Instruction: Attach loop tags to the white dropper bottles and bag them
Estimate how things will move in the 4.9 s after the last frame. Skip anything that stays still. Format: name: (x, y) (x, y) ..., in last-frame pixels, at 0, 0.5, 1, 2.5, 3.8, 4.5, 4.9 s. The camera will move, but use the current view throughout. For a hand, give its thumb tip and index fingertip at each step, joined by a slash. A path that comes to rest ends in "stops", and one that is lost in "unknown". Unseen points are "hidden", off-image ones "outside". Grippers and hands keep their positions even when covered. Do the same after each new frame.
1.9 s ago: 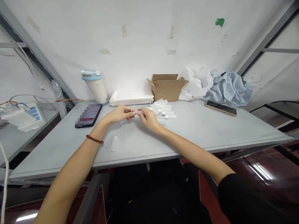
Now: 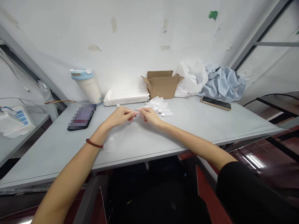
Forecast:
small translucent dropper bottle: (110, 145) (110, 145) (110, 145) (110, 145) (132, 110) (134, 111) (135, 110)
white dropper cap with loop tag: (137, 113) (137, 111) (138, 111) (118, 108) (128, 108) (130, 111) (132, 109)
left hand: (138, 113)/(132, 121) (138, 111)/(134, 119) (139, 113)/(135, 119) (118, 112)/(121, 109) (130, 107)/(130, 109) (132, 111)/(133, 114) (135, 107)/(131, 115)
right hand: (138, 109)/(141, 115) (137, 106)/(143, 114) (138, 106)/(143, 114) (113, 145)/(112, 138) (132, 112)/(136, 109) (133, 107)/(136, 102) (134, 104)/(138, 99)

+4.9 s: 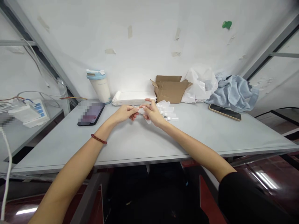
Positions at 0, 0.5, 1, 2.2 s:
left hand: (142, 108)/(138, 116) (144, 114)/(141, 117) (145, 114)/(143, 116) (142, 106)/(139, 115)
right hand: (141, 106)/(145, 101) (143, 108)/(144, 103) (142, 107)/(144, 103) (143, 106)/(142, 109)

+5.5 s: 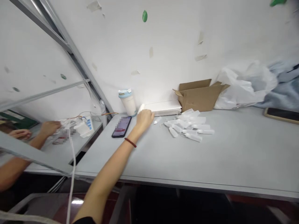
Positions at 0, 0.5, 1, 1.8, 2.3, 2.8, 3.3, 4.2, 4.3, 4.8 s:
small translucent dropper bottle: (158, 120) (158, 120) (159, 120) (174, 123) (178, 119) (177, 122) (177, 122) (176, 123) stops
white dropper cap with loop tag: (155, 123) (155, 123) (157, 123) (170, 123) (175, 117) (173, 119) (174, 120) (173, 121) (173, 121) (173, 124)
left hand: (154, 114)/(151, 119) (161, 110)/(158, 111) (159, 118)/(156, 119) (171, 122)/(171, 124) (168, 118)/(166, 118) (168, 119)/(168, 117) (169, 119)/(167, 117) (170, 120)/(167, 117) (170, 120)/(168, 118) (171, 123)/(169, 124)

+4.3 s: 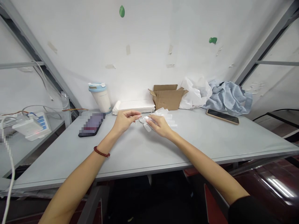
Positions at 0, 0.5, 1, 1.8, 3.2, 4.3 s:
small translucent dropper bottle: (148, 119) (149, 121) (148, 119) (148, 123) (147, 124) (134, 121)
white dropper cap with loop tag: (146, 118) (146, 120) (144, 119) (146, 123) (146, 123) (129, 120)
left hand: (142, 116)/(141, 115) (143, 119)/(142, 120) (143, 115)/(142, 119) (146, 120)/(144, 125) (147, 121)/(144, 127) (127, 119)/(126, 124)
right hand: (146, 119)/(145, 121) (146, 121)/(146, 123) (146, 120)/(147, 122) (146, 124)/(146, 125) (146, 125)/(146, 124) (145, 131)/(145, 124)

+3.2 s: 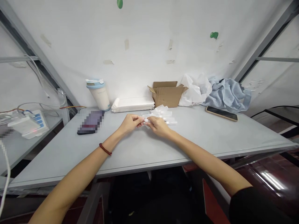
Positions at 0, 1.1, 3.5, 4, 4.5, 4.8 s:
small translucent dropper bottle: (147, 121) (133, 118) (134, 118) (132, 116) (147, 116) (151, 117)
white dropper cap with loop tag: (145, 120) (128, 117) hidden hidden hidden hidden
left hand: (147, 118)/(143, 124) (127, 116)/(125, 121) (131, 120)/(134, 118) (128, 118)/(129, 113) (137, 110)/(138, 113) (142, 113)/(142, 117)
right hand: (145, 122)/(145, 122) (144, 128)/(144, 121) (135, 113)/(133, 110) (142, 120)/(140, 119) (151, 109)/(151, 111) (152, 108)/(151, 112)

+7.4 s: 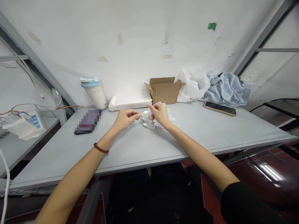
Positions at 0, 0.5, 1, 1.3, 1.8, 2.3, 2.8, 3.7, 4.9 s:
left hand: (141, 115)/(141, 116) (140, 115)/(141, 116) (141, 115)/(142, 115) (142, 116)/(143, 117) (141, 115)/(141, 115) (139, 113)/(140, 113) (139, 113)/(139, 115) (126, 116)/(125, 120) (140, 119)/(139, 121)
right hand: (146, 103)/(152, 111) (147, 106)/(153, 115) (147, 106)/(152, 116) (146, 107)/(150, 117) (146, 104)/(152, 114) (147, 102)/(152, 113) (145, 105)/(148, 113) (146, 120)/(146, 119) (148, 106)/(148, 111)

